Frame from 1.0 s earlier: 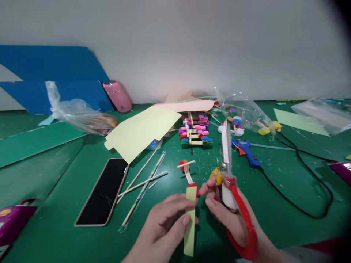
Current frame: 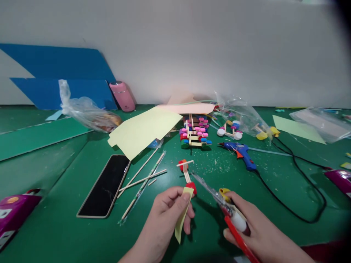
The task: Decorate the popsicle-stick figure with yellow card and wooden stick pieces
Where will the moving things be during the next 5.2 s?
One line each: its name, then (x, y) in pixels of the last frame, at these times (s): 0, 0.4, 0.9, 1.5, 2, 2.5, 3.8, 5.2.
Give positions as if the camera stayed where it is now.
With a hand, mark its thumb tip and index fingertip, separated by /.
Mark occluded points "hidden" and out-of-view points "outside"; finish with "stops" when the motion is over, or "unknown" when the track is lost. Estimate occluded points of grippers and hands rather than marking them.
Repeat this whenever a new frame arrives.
yellow card strip: (183, 215) (178, 205) (179, 205) (178, 207) (177, 208) (176, 212) (174, 215) (194, 188)
scissors with red and yellow handles: (227, 212) (225, 213) (219, 208) (218, 209) (218, 208) (218, 210) (229, 201) (232, 182)
left hand: (191, 192)/(193, 204) (188, 189)/(192, 197) (188, 191)/(194, 196) (187, 192)/(192, 198) (187, 192)/(193, 198) (186, 194)/(193, 199) (182, 187)/(189, 195) (192, 206)/(197, 205)
right hand: (224, 231)/(221, 210) (235, 243)/(222, 210) (229, 238)/(220, 211) (226, 237)/(219, 217) (225, 236)/(220, 219) (227, 237)/(221, 221) (224, 216)/(226, 213) (204, 172)/(202, 174)

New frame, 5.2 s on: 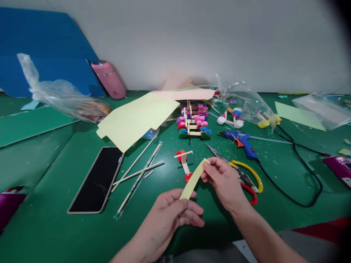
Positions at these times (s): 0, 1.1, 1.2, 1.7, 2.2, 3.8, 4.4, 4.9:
yellow card strip: (193, 180) (170, 180) (169, 175) (166, 169) (170, 173) (161, 145) (164, 147) (164, 148)
scissors with red and yellow handles: (237, 174) (237, 174) (237, 174) (237, 174) (232, 172) (195, 197) stops
left hand: (192, 199)/(197, 197) (160, 166)/(159, 171) (161, 168)/(165, 176) (169, 176)/(174, 180) (173, 175)/(179, 181) (164, 150)/(164, 155) (169, 153)/(168, 156) (170, 153)/(169, 158)
right hand: (204, 163)/(202, 166) (183, 193)/(190, 199) (180, 190)/(186, 196) (191, 189)/(190, 191) (239, 186)/(240, 169) (191, 201)/(188, 208) (189, 202)/(187, 207) (193, 201)/(189, 206)

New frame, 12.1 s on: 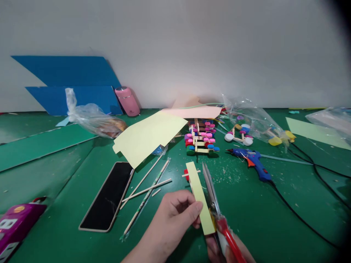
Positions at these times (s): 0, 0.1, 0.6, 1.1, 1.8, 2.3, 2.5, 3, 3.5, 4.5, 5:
yellow card strip: (200, 198) (199, 199) (174, 194) (178, 198) (184, 200) (183, 200) (180, 198) (176, 196) (182, 198) (219, 249) (219, 245)
scissors with red and yellow handles: hidden (226, 214) (255, 200) (244, 193) (244, 193) (244, 193) (244, 193) (251, 196) (247, 186) stops
popsicle-stick figure with red ends: (188, 178) (188, 178) (188, 178) (188, 178) (194, 189) (195, 192) stops
blue hot glue gun: (252, 159) (252, 159) (252, 159) (252, 159) (252, 159) (252, 159) (252, 159) (252, 159) (252, 159) (262, 162) (248, 195)
left hand: (206, 203)/(204, 219) (205, 203)/(203, 220) (174, 201)/(176, 217) (181, 204)/(180, 219) (186, 204)/(188, 216) (185, 205)/(187, 216) (181, 203)/(185, 212) (182, 208)/(186, 209) (188, 211)/(193, 213) (202, 238)/(210, 241) (200, 230)/(210, 235)

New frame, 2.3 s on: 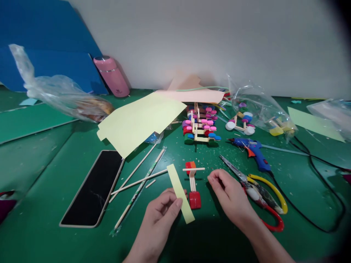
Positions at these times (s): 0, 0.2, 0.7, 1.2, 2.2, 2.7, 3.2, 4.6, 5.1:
yellow card strip: (180, 194) (177, 191) (173, 191) (180, 193) (219, 244) (219, 240) (220, 239) (219, 234) (218, 234)
scissors with red and yellow handles: (253, 191) (253, 191) (250, 187) (243, 175) stops
blue hot glue gun: (252, 148) (252, 148) (252, 148) (252, 148) (270, 154) (250, 188) (239, 190) (236, 187) (234, 186)
left hand: (182, 199)/(185, 211) (179, 198)/(182, 207) (180, 205)/(184, 205) (186, 208)/(192, 210) (200, 233)/(209, 236) (199, 224)/(209, 229) (199, 224)/(208, 226) (198, 222)/(207, 221) (198, 222)/(206, 221)
right hand: (211, 177)/(212, 186) (229, 174)/(227, 167) (260, 201)/(254, 181) (264, 172)/(267, 160) (274, 167)/(267, 168) (254, 209)/(251, 210) (245, 209)/(237, 203) (240, 205)/(234, 201) (239, 206)/(233, 201)

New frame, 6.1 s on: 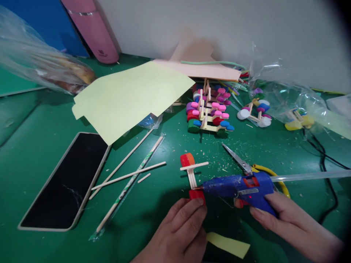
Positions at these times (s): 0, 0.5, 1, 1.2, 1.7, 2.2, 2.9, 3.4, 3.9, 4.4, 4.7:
yellow card strip: (225, 245) (223, 244) (224, 241) (223, 240) (224, 242) (223, 239) (220, 235) (220, 237) (219, 234) stops
blue hot glue gun: (246, 188) (245, 190) (244, 190) (244, 190) (244, 190) (240, 191) (242, 190) (241, 190) (243, 189) (239, 183) (239, 189)
left hand: (199, 230)/(211, 227) (202, 230)/(206, 234) (200, 228)/(213, 228) (203, 229)/(213, 223) (205, 234)/(211, 230) (201, 233)/(210, 228) (204, 235)/(207, 231) stops
right hand: (250, 209)/(239, 199) (250, 211)/(236, 198) (250, 213)/(236, 199) (251, 214)/(237, 199) (249, 211)/(235, 196) (247, 211)/(236, 203) (249, 212)/(234, 197) (249, 212)/(238, 204) (251, 212)/(240, 203) (247, 207)/(234, 194) (249, 210)/(240, 206)

